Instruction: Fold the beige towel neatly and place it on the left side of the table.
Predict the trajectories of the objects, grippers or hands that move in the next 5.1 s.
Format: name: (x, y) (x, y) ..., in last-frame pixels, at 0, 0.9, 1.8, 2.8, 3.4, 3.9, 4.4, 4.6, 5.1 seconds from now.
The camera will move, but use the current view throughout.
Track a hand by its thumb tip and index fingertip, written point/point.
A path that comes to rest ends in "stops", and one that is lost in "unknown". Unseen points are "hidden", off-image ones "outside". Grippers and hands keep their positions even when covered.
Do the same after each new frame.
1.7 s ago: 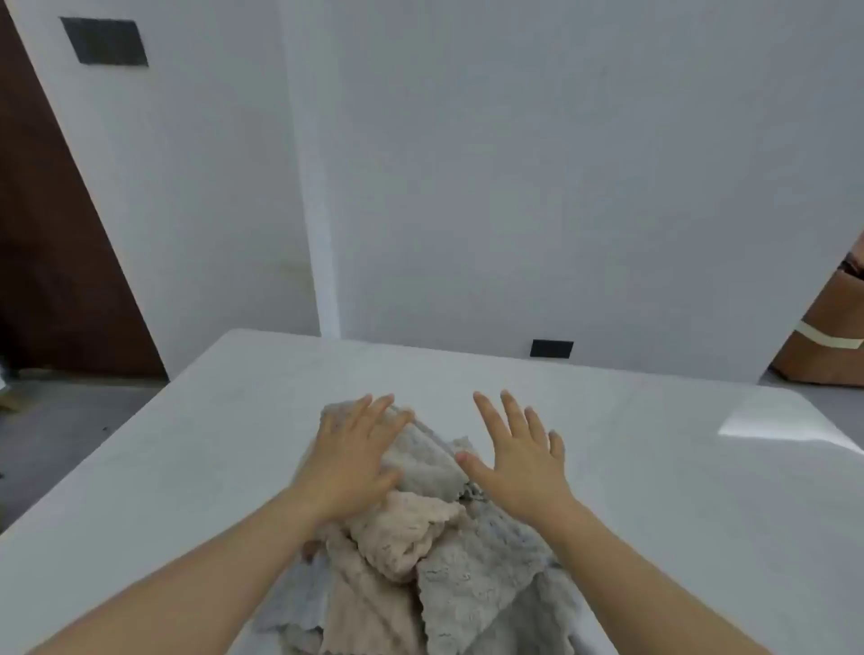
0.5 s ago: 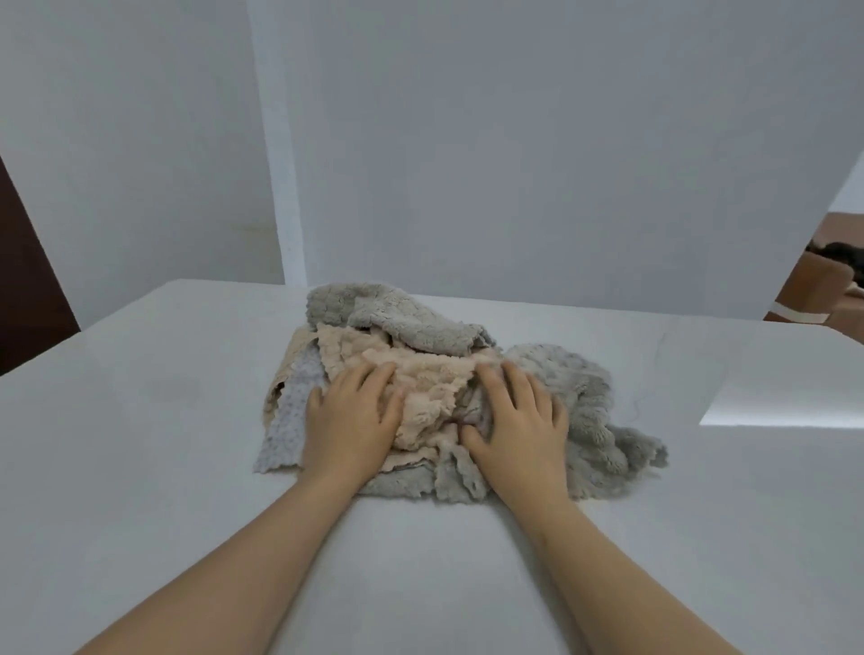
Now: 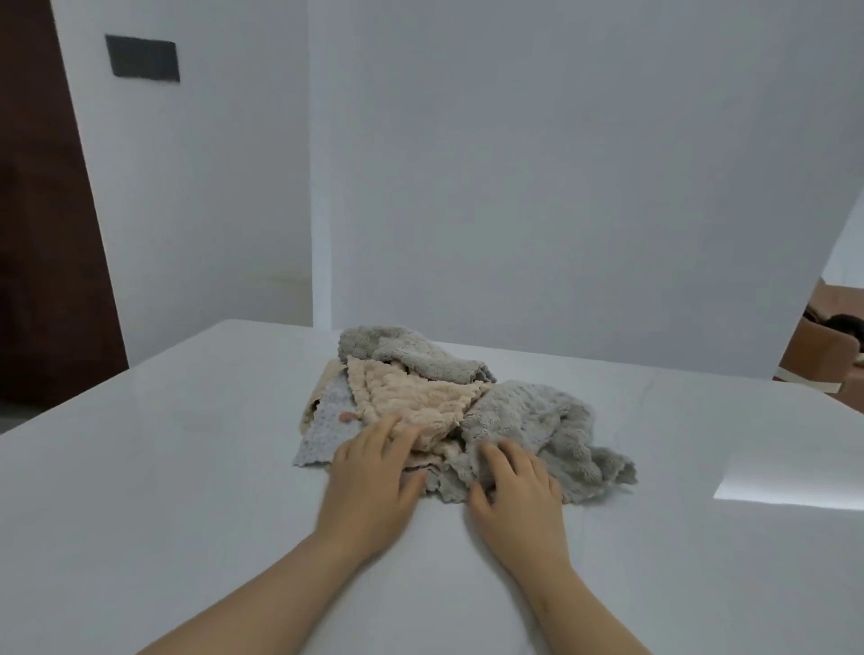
beige towel: (429, 416) (432, 458) (418, 456) (443, 508) (449, 477) (433, 456) (432, 462) (429, 465) (429, 474)
left hand: (422, 468)/(418, 432) (361, 437)/(370, 417) (370, 362)/(373, 365) (397, 478)/(406, 469) (387, 376)/(358, 360) (341, 379)/(365, 371) (349, 395)/(352, 362) (361, 384)/(363, 344) (389, 498)/(386, 480)
right hand: (473, 503)/(475, 466) (493, 473)/(484, 447) (473, 452)/(485, 466) (458, 471)/(475, 490) (540, 400)/(529, 370) (536, 373)/(535, 342) (518, 398)/(526, 358) (520, 386)/(522, 354) (506, 507)/(472, 467)

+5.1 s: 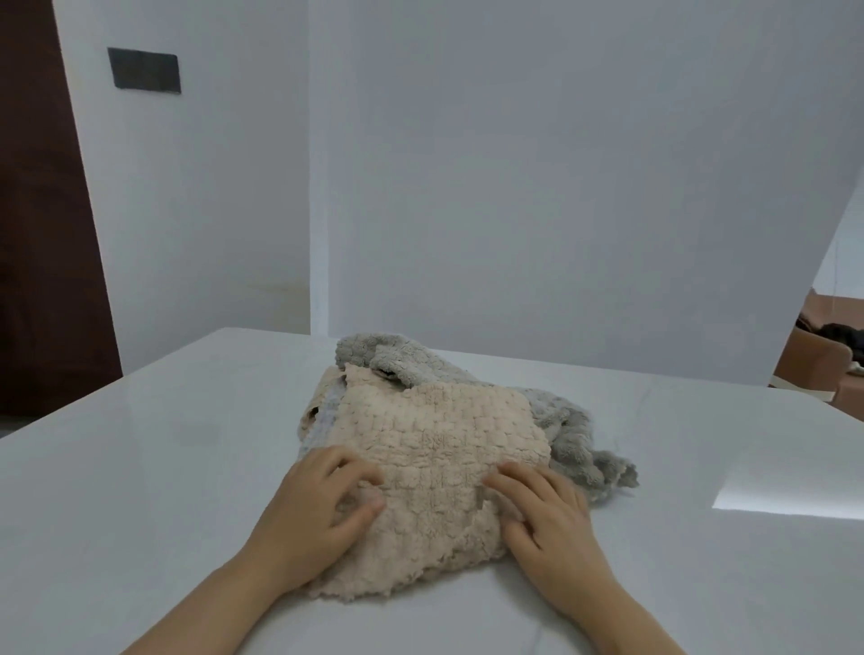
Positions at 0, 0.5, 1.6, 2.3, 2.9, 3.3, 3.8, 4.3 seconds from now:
beige towel: (429, 479) (431, 475) (441, 534) (436, 576) (433, 584) (432, 590) (424, 561) (430, 542)
left hand: (390, 502)/(387, 484) (318, 545)/(343, 534) (304, 505)/(313, 517) (310, 481)/(277, 508) (331, 496)/(325, 491) (333, 502)/(334, 492) (315, 470)/(312, 462) (313, 447)/(311, 434)
right hand: (508, 511)/(473, 471) (524, 558)/(525, 533) (554, 539)/(555, 547) (562, 526)/(557, 523) (540, 530)/(546, 534) (534, 533)/(534, 527) (545, 527)/(549, 515) (547, 495)/(555, 473)

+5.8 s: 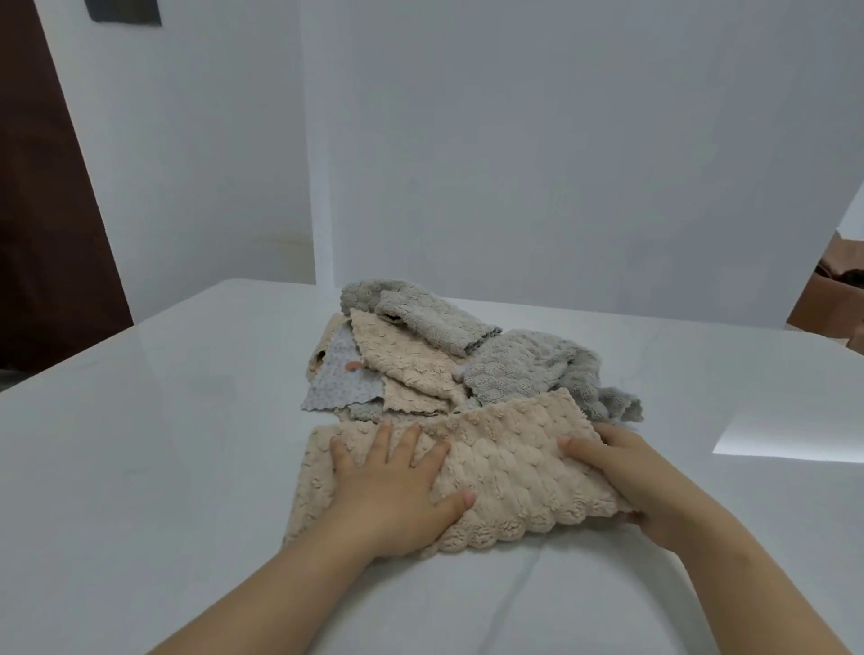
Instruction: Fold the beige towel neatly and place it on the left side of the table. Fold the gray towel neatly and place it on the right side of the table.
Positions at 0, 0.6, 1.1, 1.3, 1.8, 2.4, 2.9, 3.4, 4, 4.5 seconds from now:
beige towel: (459, 479) (380, 485) (378, 477) (376, 480) (377, 483) (370, 481) (289, 452) (152, 384) (164, 326) (170, 326)
left hand: (472, 489)/(448, 431) (323, 382)/(334, 388) (344, 424)/(354, 404) (327, 443)/(335, 435) (369, 445)/(368, 398) (358, 454)/(296, 413) (246, 433)/(230, 428) (111, 384)/(114, 360) (125, 321)/(135, 321) (147, 337)/(154, 342)
right hand: (550, 439)/(543, 441) (382, 396)/(381, 386) (419, 388)/(409, 391) (421, 415)/(415, 426) (378, 447)/(381, 405) (404, 447)/(434, 413) (327, 436)/(334, 418) (198, 382)/(203, 356) (208, 312)/(204, 317) (205, 330)/(206, 319)

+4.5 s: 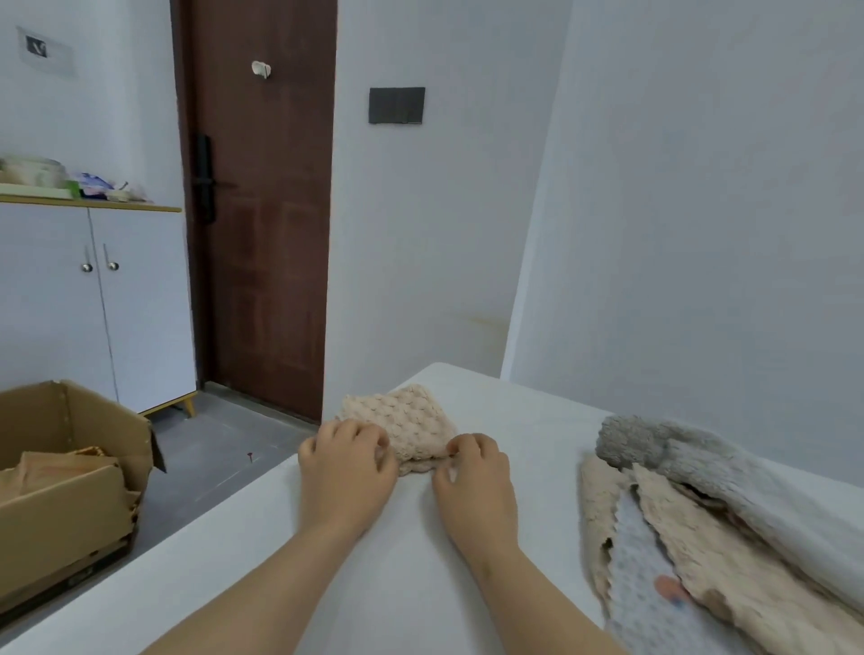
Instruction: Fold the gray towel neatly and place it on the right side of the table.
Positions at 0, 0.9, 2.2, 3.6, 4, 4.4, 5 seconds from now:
left hand: (387, 454)/(390, 459) outside outside outside outside outside outside
right hand: (448, 459)/(447, 440) outside outside outside outside outside unknown

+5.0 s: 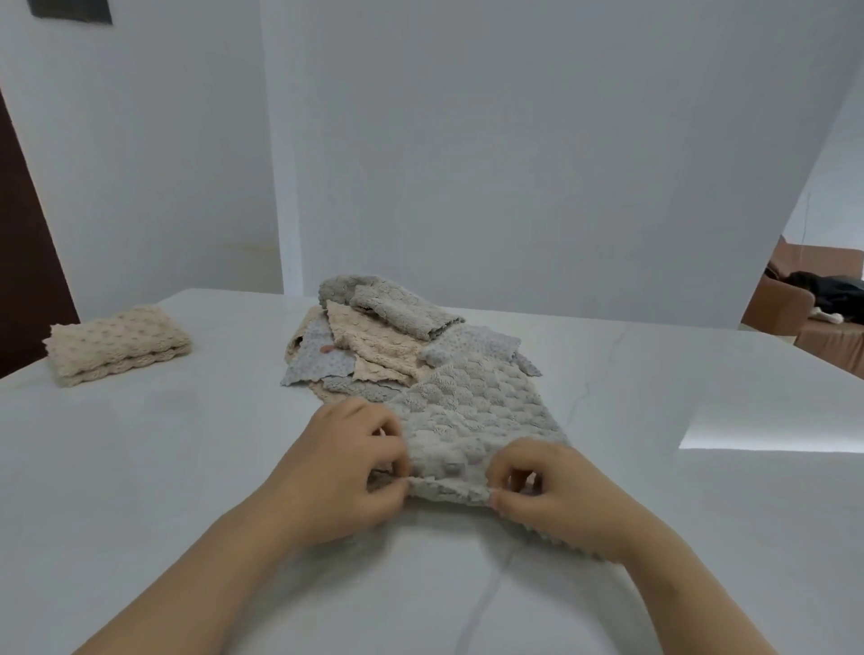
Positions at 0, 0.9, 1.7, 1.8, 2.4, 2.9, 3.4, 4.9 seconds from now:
gray towel: (462, 448) (442, 503) (457, 519) (455, 516) (430, 493) (426, 456) (425, 453) (430, 427)
left hand: (407, 482)/(397, 484) (357, 460)/(382, 433) (430, 454)/(446, 420) (424, 452)/(444, 430) (347, 382)/(323, 370) (323, 358)/(350, 355) (367, 372)/(351, 343) (302, 456)/(313, 432)
right hand: (484, 492)/(492, 498) (489, 454)/(484, 445) (493, 454)/(486, 447) (494, 453)/(487, 447) (516, 413)/(508, 400) (528, 384)/(512, 373) (504, 376)/(518, 348) (564, 490)/(543, 471)

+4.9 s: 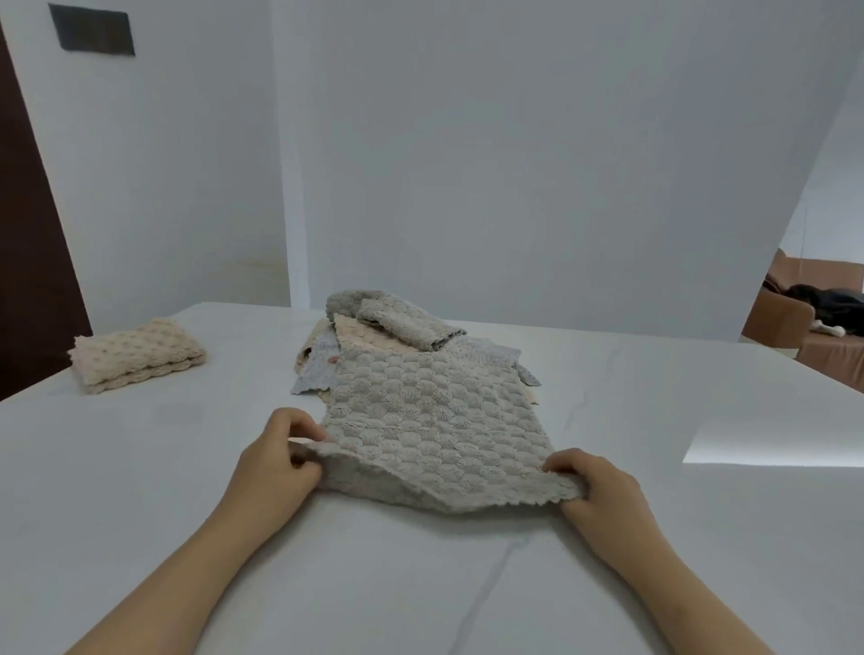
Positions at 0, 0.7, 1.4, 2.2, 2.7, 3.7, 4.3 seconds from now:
gray towel: (432, 432) (434, 427) (424, 446) (434, 433) (433, 444) (434, 396) (446, 404)
left hand: (312, 459)/(323, 435) (332, 443)/(352, 439) (326, 415)/(326, 423) (340, 372)/(343, 380) (336, 382)/(335, 386) (325, 335)/(326, 336) (327, 340)/(327, 329)
right hand: (559, 492)/(538, 473) (543, 444)/(549, 465) (529, 440)/(533, 459) (527, 394)/(534, 410) (520, 410)/(542, 424) (528, 358)/(536, 371) (548, 340)/(550, 347)

